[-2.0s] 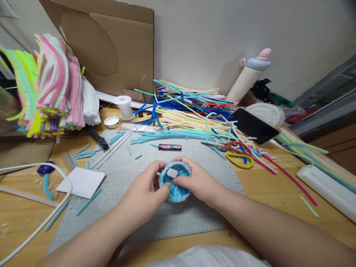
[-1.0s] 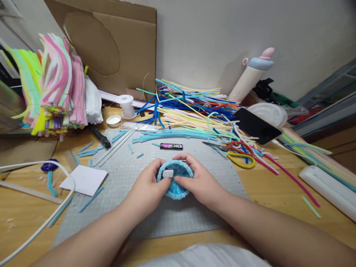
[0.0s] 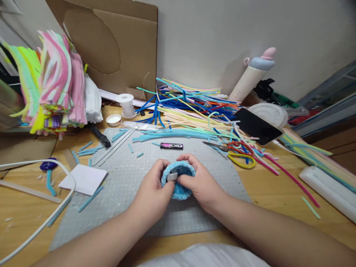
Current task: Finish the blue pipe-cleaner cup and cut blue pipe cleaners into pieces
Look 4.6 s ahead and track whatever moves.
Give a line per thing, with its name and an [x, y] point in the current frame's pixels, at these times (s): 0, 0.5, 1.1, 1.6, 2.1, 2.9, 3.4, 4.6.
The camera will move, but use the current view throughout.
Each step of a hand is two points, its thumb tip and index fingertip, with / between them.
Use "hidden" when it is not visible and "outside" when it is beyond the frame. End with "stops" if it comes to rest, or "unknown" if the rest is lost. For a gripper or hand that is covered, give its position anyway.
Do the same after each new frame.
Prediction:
blue pipe-cleaner cup: [179, 180] [173, 173] [175, 182] [175, 179] [173, 178] [166, 174] [169, 174] [160, 156]
left hand: [175, 178]/[175, 173] [175, 172]/[172, 164] [176, 177]/[171, 180] [173, 173]/[171, 178] [174, 170]/[171, 172] [169, 169]/[168, 171] [172, 172]/[171, 167] [157, 155]/[167, 162]
right hand: [178, 180]/[178, 162] [177, 171]/[178, 157] [179, 167]/[176, 158] [175, 175]/[176, 172] [177, 176]/[175, 166] [173, 176]/[172, 164] [171, 173]/[171, 163] [186, 157]/[171, 152]

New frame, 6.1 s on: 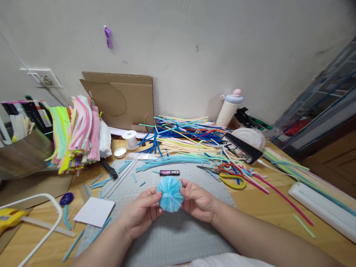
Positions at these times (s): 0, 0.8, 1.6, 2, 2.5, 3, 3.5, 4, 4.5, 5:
blue pipe-cleaner cup: [170, 194] [165, 198] [167, 201] [165, 199] [170, 204] [171, 208] [171, 210] [170, 203] [173, 203] [173, 204]
left hand: [164, 193]/[170, 189] [176, 213]/[172, 182] [176, 211]/[174, 185] [167, 196]/[167, 180] [170, 203]/[173, 203] [173, 207]/[173, 210] [168, 200]/[175, 198] [164, 198]/[175, 195] [168, 201]/[177, 202] [169, 201]/[176, 203]
right hand: [179, 191]/[173, 185] [174, 203]/[168, 189] [175, 194]/[171, 196] [174, 198]/[168, 192] [177, 201]/[172, 186] [174, 207]/[173, 194] [175, 202]/[172, 190] [179, 192]/[175, 179] [180, 191]/[176, 181] [180, 189]/[175, 181]

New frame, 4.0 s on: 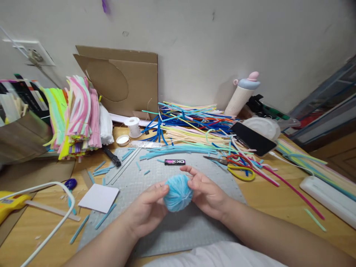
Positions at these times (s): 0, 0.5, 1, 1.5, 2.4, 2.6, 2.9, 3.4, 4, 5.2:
blue pipe-cleaner cup: [178, 193] [181, 193] [181, 194] [174, 179] [160, 176] [170, 181] [176, 180] [182, 184] [179, 189] [151, 164]
left hand: [172, 187]/[183, 185] [176, 191]/[185, 192] [176, 191]/[184, 193] [166, 174]/[167, 168] [153, 165]/[172, 172] [160, 168]/[172, 182] [169, 175]/[168, 178] [170, 179]/[170, 173] [168, 188]/[172, 183] [157, 173]/[157, 167]
right hand: [187, 182]/[182, 169] [188, 180]/[183, 170] [188, 179]/[182, 170] [185, 173]/[175, 169] [189, 170]/[181, 169] [183, 175]/[171, 176] [186, 167]/[168, 177] [189, 168]/[172, 174] [186, 180]/[174, 168] [188, 168]/[175, 166]

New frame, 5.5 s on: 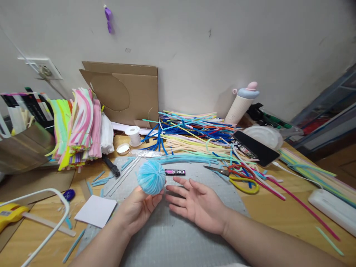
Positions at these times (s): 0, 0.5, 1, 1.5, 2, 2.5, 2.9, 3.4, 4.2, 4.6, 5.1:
blue pipe-cleaner cup: [151, 177] [174, 198] [174, 200] [176, 200] [174, 197] [176, 204] stops
black and pink lighter: [175, 172] [175, 172] [175, 172] [175, 172] [175, 172] [174, 172] [170, 173] [169, 161] [176, 147] [166, 138] [146, 144]
left hand: [159, 187]/[159, 181] [165, 197]/[169, 193] [164, 200]/[169, 197] [167, 199]/[169, 195] [174, 212]/[169, 179] [174, 221]/[174, 187] [174, 221]/[174, 185] [175, 226]/[172, 186] stops
right hand: [188, 180]/[175, 179] [182, 185]/[172, 185] [181, 188]/[172, 186] [182, 186]/[172, 188] [184, 184]/[172, 185] [189, 183]/[179, 180] [181, 180]/[176, 179] [176, 164]/[173, 161] [175, 148]/[177, 144] [167, 143]/[166, 139] [148, 145]/[146, 142]

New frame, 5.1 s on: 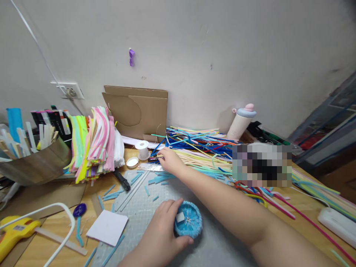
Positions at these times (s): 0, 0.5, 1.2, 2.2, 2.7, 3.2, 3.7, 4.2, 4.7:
blue pipe-cleaner cup: [189, 220] [179, 206] [187, 217] [189, 216] [186, 214] [186, 214] [186, 214] [185, 213] [181, 202]
bunch of light blue pipe cleaners: [193, 133] [193, 133] [193, 133] [193, 133] [193, 133] [208, 104] [215, 216] [210, 223] [199, 228]
left hand: [188, 243]/[184, 202] [184, 216]/[172, 192] [198, 242]/[187, 194] [187, 217]/[179, 188] [167, 198]/[165, 185] [167, 196]/[166, 185] [188, 227]/[177, 189] [188, 229]/[182, 199] [179, 206]/[179, 220]
right hand: [158, 158]/[156, 156] [192, 194]/[180, 189] [191, 189]/[172, 204] [210, 144]/[208, 135] [193, 136]/[194, 132] [209, 107]/[204, 108] [206, 213]/[207, 212] [198, 225]/[201, 223] [195, 229]/[192, 230]

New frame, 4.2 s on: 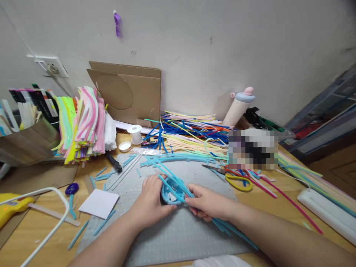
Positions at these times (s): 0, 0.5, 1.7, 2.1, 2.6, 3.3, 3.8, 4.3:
blue pipe-cleaner cup: [172, 192] [169, 182] stops
bunch of light blue pipe cleaners: [195, 200] [182, 204] [177, 201] [179, 200] [169, 192] [163, 192] [165, 193] [165, 193]
bunch of dark blue and mixed pipe cleaners: [196, 131] [196, 131] [196, 131] [196, 131] [196, 131] [194, 128] [194, 118] [193, 129]
left hand: [174, 205]/[171, 180] [165, 185]/[165, 198] [160, 179]/[162, 180] [166, 181]/[167, 181] [157, 176]/[159, 182] [155, 177]/[158, 185] [157, 178]/[159, 185] [157, 178]/[161, 185]
right hand: [183, 202]/[186, 201] [177, 205]/[176, 206] [177, 203]/[173, 214] [179, 200]/[175, 215] [182, 202]/[185, 214] [203, 124]/[203, 125] [207, 113]/[206, 112] [197, 124]/[198, 122]

